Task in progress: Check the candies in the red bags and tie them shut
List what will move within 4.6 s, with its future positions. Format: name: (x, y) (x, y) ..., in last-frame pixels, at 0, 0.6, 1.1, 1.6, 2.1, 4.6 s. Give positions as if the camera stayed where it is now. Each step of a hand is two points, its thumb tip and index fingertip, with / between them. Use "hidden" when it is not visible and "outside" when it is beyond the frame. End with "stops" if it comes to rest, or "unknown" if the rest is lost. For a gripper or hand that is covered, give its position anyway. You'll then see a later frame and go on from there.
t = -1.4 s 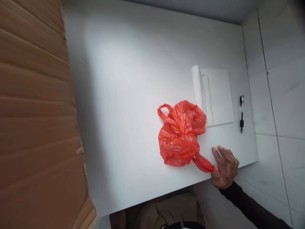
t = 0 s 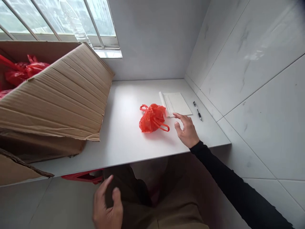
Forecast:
red plastic bag of candies: (152, 118) (147, 131) (147, 132) (143, 136) (143, 139) (152, 144)
left hand: (116, 186)/(111, 177) (127, 124)/(127, 125) (118, 131)/(118, 129) (123, 135)/(123, 134) (120, 141)/(120, 130) (136, 151)/(127, 133)
right hand: (176, 123)/(172, 114) (168, 122)/(166, 124) (174, 122)/(171, 124) (154, 140)/(147, 139) (158, 143)/(158, 144) (152, 140)/(155, 133)

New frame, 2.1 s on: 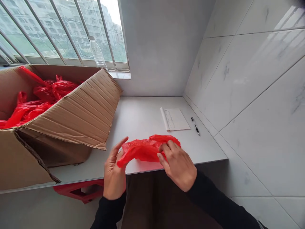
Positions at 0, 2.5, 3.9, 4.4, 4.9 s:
red plastic bag of candies: (147, 149) (155, 155) (159, 154) (158, 155) (153, 156)
red and white patterned candy: hidden (163, 144) (169, 152) (167, 152) hidden
left hand: (129, 149)/(128, 139) (143, 158)/(135, 143) (144, 158)/(140, 146) (143, 157)/(140, 145) (138, 157)/(133, 146)
right hand: (161, 153)/(160, 154) (156, 150)/(158, 144) (173, 149)/(170, 145) (171, 148)/(166, 143) (158, 150)/(152, 143)

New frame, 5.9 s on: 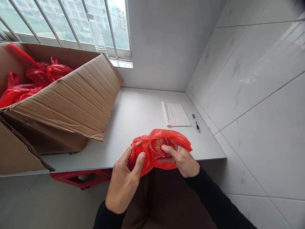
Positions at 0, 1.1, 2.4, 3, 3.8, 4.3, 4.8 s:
red plastic bag of candies: (155, 151) (147, 149) (145, 151) (149, 149) stops
left hand: (146, 153)/(145, 144) (132, 153)/(128, 142) (133, 154)/(128, 141) (143, 155)/(143, 157) (140, 156)/(139, 165) (140, 159)/(140, 165) (142, 158)/(141, 166)
right hand: (162, 144)/(158, 143) (151, 145)/(147, 141) (146, 153)/(147, 146) (151, 153)/(150, 148) (153, 148)/(149, 144) (152, 149)/(150, 147) (153, 150)/(153, 147)

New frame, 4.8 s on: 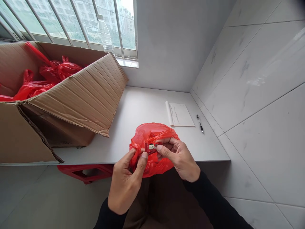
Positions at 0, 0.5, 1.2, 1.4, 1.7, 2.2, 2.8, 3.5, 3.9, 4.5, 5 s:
left hand: (146, 155)/(145, 162) (146, 153)/(146, 160) (130, 152)/(130, 148) (131, 154)/(131, 148) (134, 154)/(133, 150) (133, 153)/(134, 147) (135, 153)/(134, 146) (136, 154)/(136, 146) (134, 155)/(133, 147) (134, 153)/(133, 147) (131, 152)/(131, 146)
right hand: (157, 147)/(156, 144) (157, 146)/(157, 144) (156, 155)/(148, 152) (157, 155)/(151, 148) (159, 149)/(155, 141) (156, 146)/(157, 146) (155, 146)/(156, 146) (152, 148)/(154, 148) (154, 146)/(152, 145) (150, 150)/(150, 150) (161, 145)/(163, 143)

